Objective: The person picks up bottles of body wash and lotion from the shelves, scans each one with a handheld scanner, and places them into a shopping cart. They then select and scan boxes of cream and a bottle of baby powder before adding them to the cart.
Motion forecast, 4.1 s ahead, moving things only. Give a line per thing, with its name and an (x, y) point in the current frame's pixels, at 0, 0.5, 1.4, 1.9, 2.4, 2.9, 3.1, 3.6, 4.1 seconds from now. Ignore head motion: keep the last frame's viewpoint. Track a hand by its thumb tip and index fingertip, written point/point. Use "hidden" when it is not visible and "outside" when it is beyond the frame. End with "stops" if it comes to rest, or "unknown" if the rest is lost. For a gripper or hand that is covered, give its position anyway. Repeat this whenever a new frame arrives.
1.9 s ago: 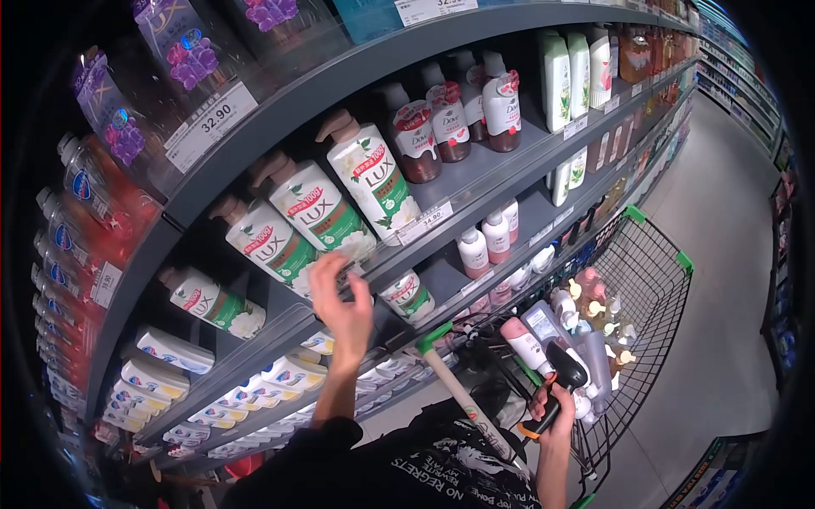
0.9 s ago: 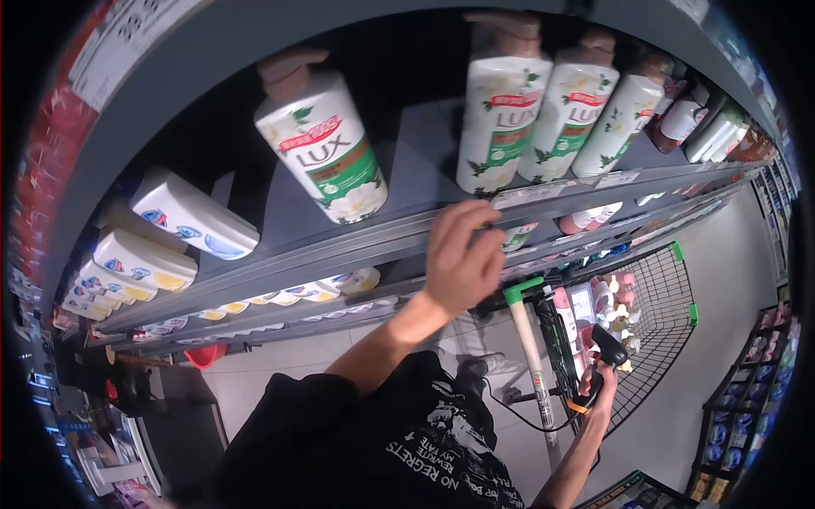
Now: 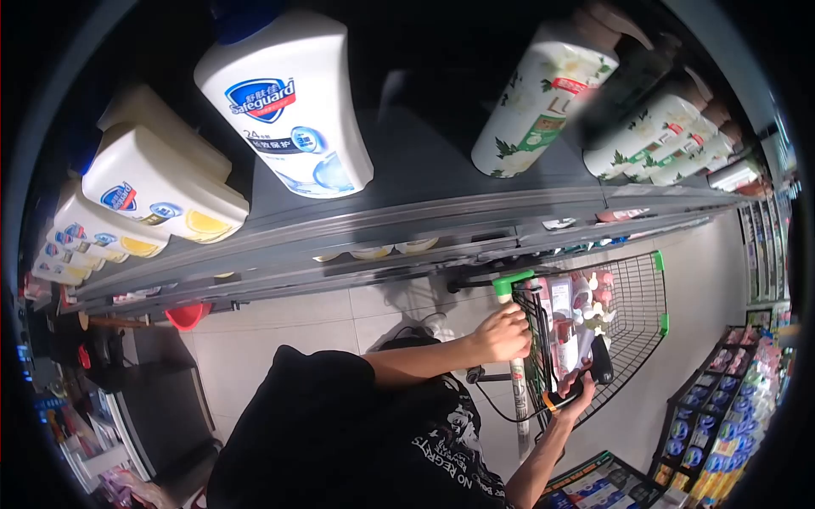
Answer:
black and orange barcode scanner: (596, 366) (531, 409) (472, 424) (482, 427) (492, 436) (487, 475) (472, 478) (504, 485) (507, 482)
shopping cart with green corners: (599, 324) (549, 341) (536, 353) stops
lemon Safeguard body wash bottle: (416, 244) (416, 244) (447, 242) (451, 260) (480, 354) (438, 422) (456, 446) (517, 436) (489, 366)
left hand: (524, 347)/(516, 341) (440, 375)/(431, 373) (457, 265)/(446, 229) (449, 260)/(461, 262) (463, 347)/(444, 364) (378, 442)/(404, 427) (403, 485)/(405, 474) (495, 429)/(500, 438) (470, 389)/(472, 388)
right hand: (590, 373)/(586, 360) (517, 416)/(522, 400) (453, 430)/(460, 414) (464, 433)/(469, 418) (476, 443)/(480, 424) (475, 487)/(476, 465) (462, 491)/(453, 473) (499, 487)/(504, 474) (499, 484)/(503, 471)

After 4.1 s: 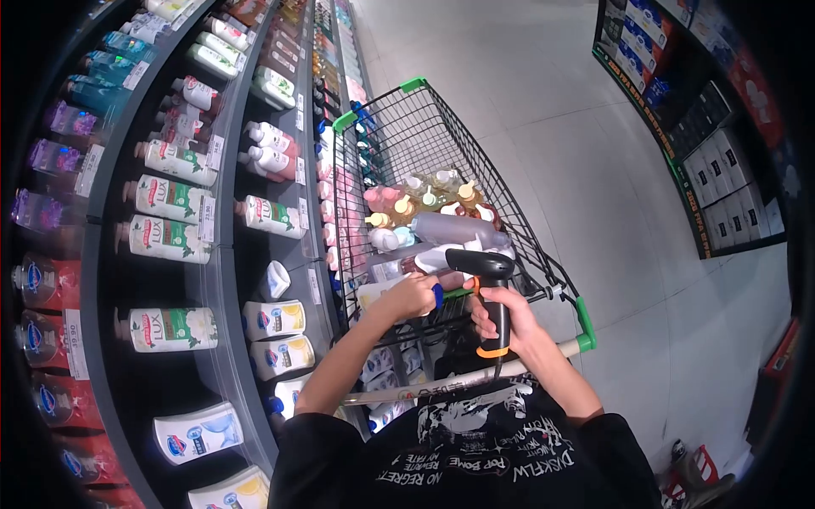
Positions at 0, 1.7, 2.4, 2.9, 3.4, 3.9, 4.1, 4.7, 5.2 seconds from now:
black and orange barcode scanner: (486, 277) hidden (421, 321) (499, 282) (535, 277) (577, 300) (568, 296) (514, 297) (499, 315)
shopping cart with green corners: (427, 210) (427, 210) (427, 210) (427, 210) (427, 210) (427, 210) (427, 210) (417, 211) (413, 227)
lemon Safeguard body wash bottle: hidden (310, 384) (319, 363) (351, 329) (426, 281) (460, 273) (470, 270) (511, 256) (511, 256)
left hand: (425, 305)/(423, 304) (277, 407)/(278, 409) (267, 410)/(259, 419) (322, 362)/(304, 367) (438, 301)/(434, 300) (521, 259)/(522, 250) (522, 261)/(524, 246) (434, 311)/(430, 298) (422, 327)/(418, 314)

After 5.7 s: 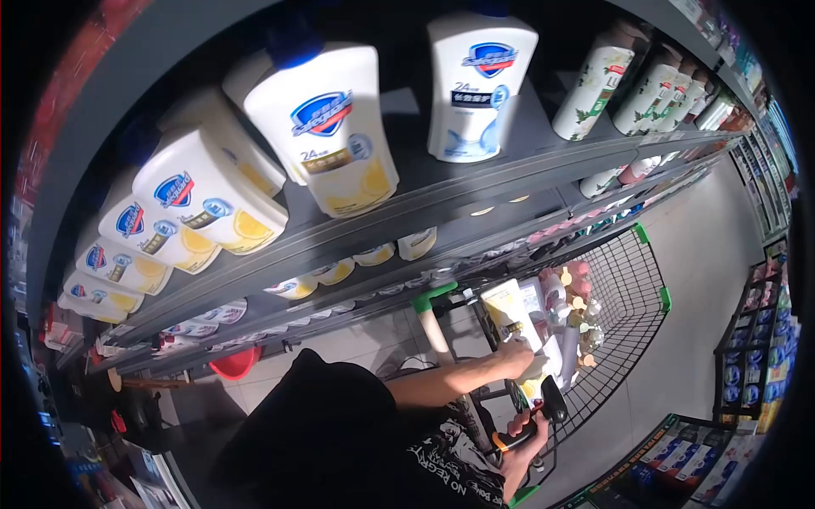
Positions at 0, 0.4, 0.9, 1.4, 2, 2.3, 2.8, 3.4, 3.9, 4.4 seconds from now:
black and orange barcode scanner: (549, 407) (490, 423) (428, 452) (376, 473) (328, 482) (325, 481) (314, 488) (249, 459) (330, 500) (355, 501)
shopping cart with green corners: (567, 324) (539, 338) (506, 359) (468, 384) (441, 389) stops
lavender Safeguard body wash bottle: hidden hidden (190, 325) (190, 325) (190, 325) (189, 324) (194, 333) (169, 392) (219, 415) (365, 407)
left hand: (516, 367)/(521, 362) (477, 390)/(479, 385) (418, 416)/(422, 411) (364, 432)/(369, 427) (251, 397)/(245, 390) (175, 330)/(159, 323) (174, 333)/(168, 333) (135, 402)/(133, 394) (190, 439)/(188, 424) (365, 453)/(375, 454)
right hand: (542, 414)/(539, 404) (487, 433)/(479, 423) (423, 459)/(419, 449) (367, 476)/(367, 467) (321, 483)/(322, 475) (318, 483)/(320, 474) (303, 486)/(313, 479) (239, 470)/(247, 454) (320, 503)/(320, 488) (344, 502)/(348, 490)

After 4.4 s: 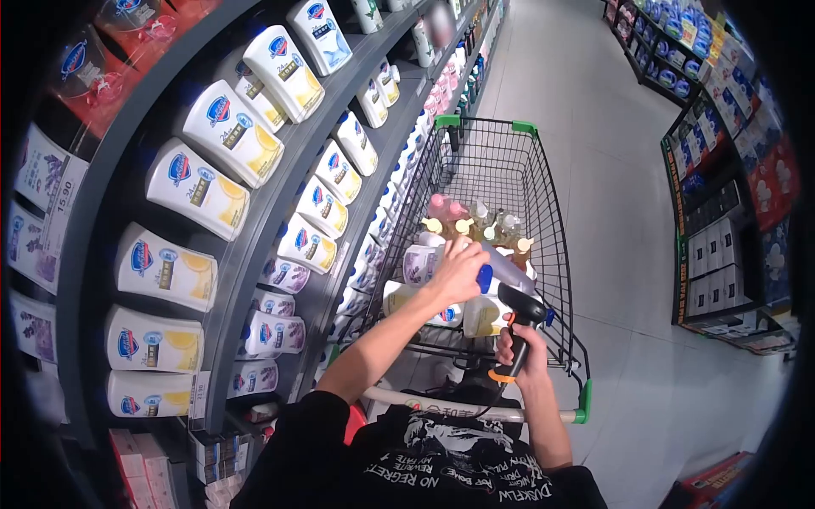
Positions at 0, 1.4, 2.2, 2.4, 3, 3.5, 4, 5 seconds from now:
black and orange barcode scanner: (522, 314) (500, 326) (421, 369) (432, 367) (517, 330) (511, 334) (488, 344) (467, 373)
shopping cart with green corners: (478, 235) (478, 235) (478, 235) (478, 235) (478, 235) (478, 235) (472, 249) (454, 276)
lavender Safeguard body wash bottle: (273, 335) (271, 325) (303, 375) (319, 372) (414, 312) (412, 311) (466, 287) (466, 287)
left hand: (478, 281)/(481, 266) (255, 320)/(249, 336) (259, 406)/(250, 395) (283, 399)/(269, 387) (461, 331)/(468, 319) (461, 337)/(462, 315) (441, 342)/(442, 333) (419, 360)/(414, 355)
right hand: (517, 326)/(506, 317) (500, 334)/(492, 329) (426, 396)/(410, 379) (438, 390)/(421, 375) (516, 343)/(505, 334) (511, 344)/(501, 337) (487, 356)/(479, 347) (460, 387)/(457, 375)

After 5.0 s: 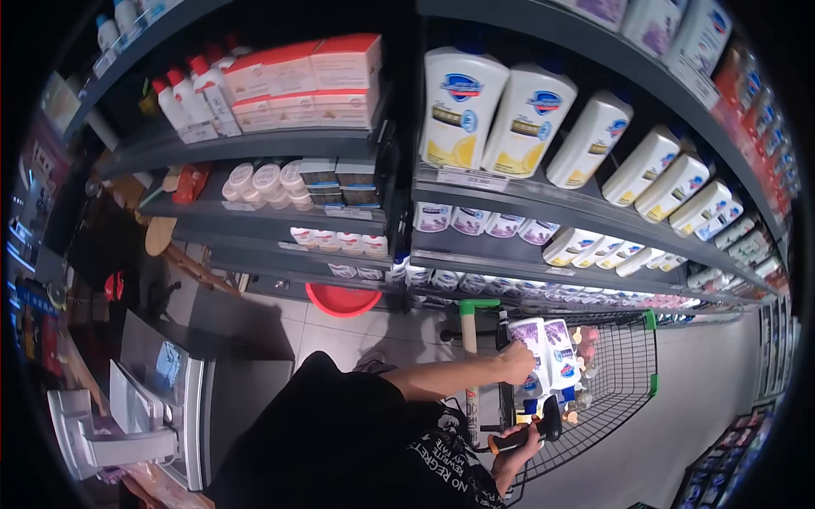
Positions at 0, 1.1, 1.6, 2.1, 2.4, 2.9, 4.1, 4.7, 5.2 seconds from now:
black and orange barcode scanner: (546, 424) (409, 352) (360, 344) (356, 343) (362, 344) (361, 361) (464, 453) (464, 443) (453, 431)
shopping cart with green corners: (573, 375) (506, 384) stops
small white bottle with red cap: (303, 237) (303, 237) (299, 237) (296, 237) (264, 262) (292, 275) (474, 361) (458, 368) (459, 351)
left hand: (519, 375)/(519, 370) (362, 281)/(364, 272) (316, 225)/(304, 216) (294, 230)/(289, 226) (246, 247)/(247, 248) (273, 242)/(282, 249) (474, 377)/(479, 368) (456, 385)/(468, 381) (417, 329)/(425, 325)
right hand: (536, 424)/(535, 416) (396, 361)/(401, 348) (346, 354)/(353, 342) (344, 355)/(351, 342) (346, 357)/(353, 343) (339, 380)/(348, 358) (456, 457)/(463, 443) (459, 449)/(463, 434) (446, 434)/(450, 417)

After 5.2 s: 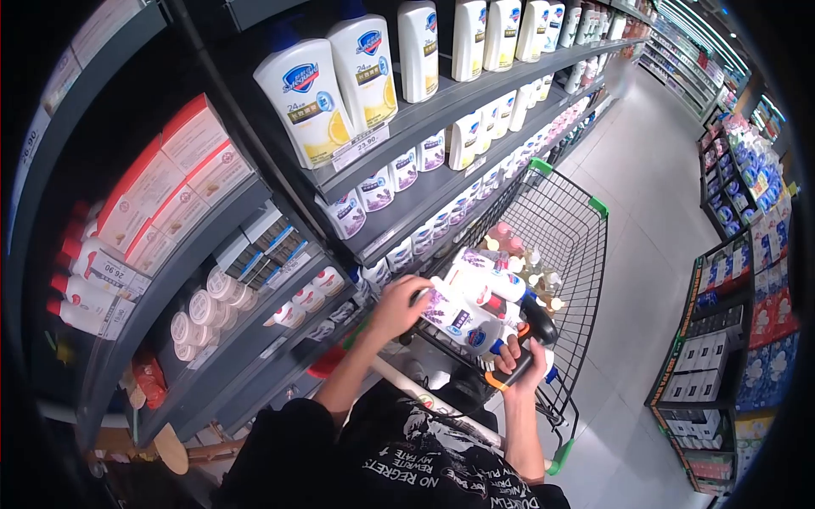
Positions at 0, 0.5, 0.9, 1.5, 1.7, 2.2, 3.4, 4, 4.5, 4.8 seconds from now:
black and orange barcode scanner: (535, 331) (451, 322) (440, 331) (437, 330) (429, 332) (440, 329) (437, 356) (447, 351) (446, 345) (446, 340)
small white bottle with red cap: (288, 316) (288, 316) (288, 316) (288, 316) (291, 312) (290, 346) (389, 295) (479, 281) stops
left hand: (428, 296)/(430, 287) (317, 321)/(319, 317) (277, 336)/(272, 327) (267, 335)/(255, 338) (286, 306)/(276, 309) (277, 346)/(271, 347) (383, 263)/(382, 265) (475, 262)/(468, 261) (464, 269)/(456, 257) (447, 279)/(445, 269)
right hand: (534, 339)/(520, 326) (449, 338)/(434, 325) (438, 347)/(426, 335) (435, 347)/(423, 334) (428, 352)/(418, 338) (436, 350)/(426, 336) (433, 388)/(424, 368) (443, 384)/(437, 369) (441, 379)/(437, 363) (442, 374)/(435, 358)

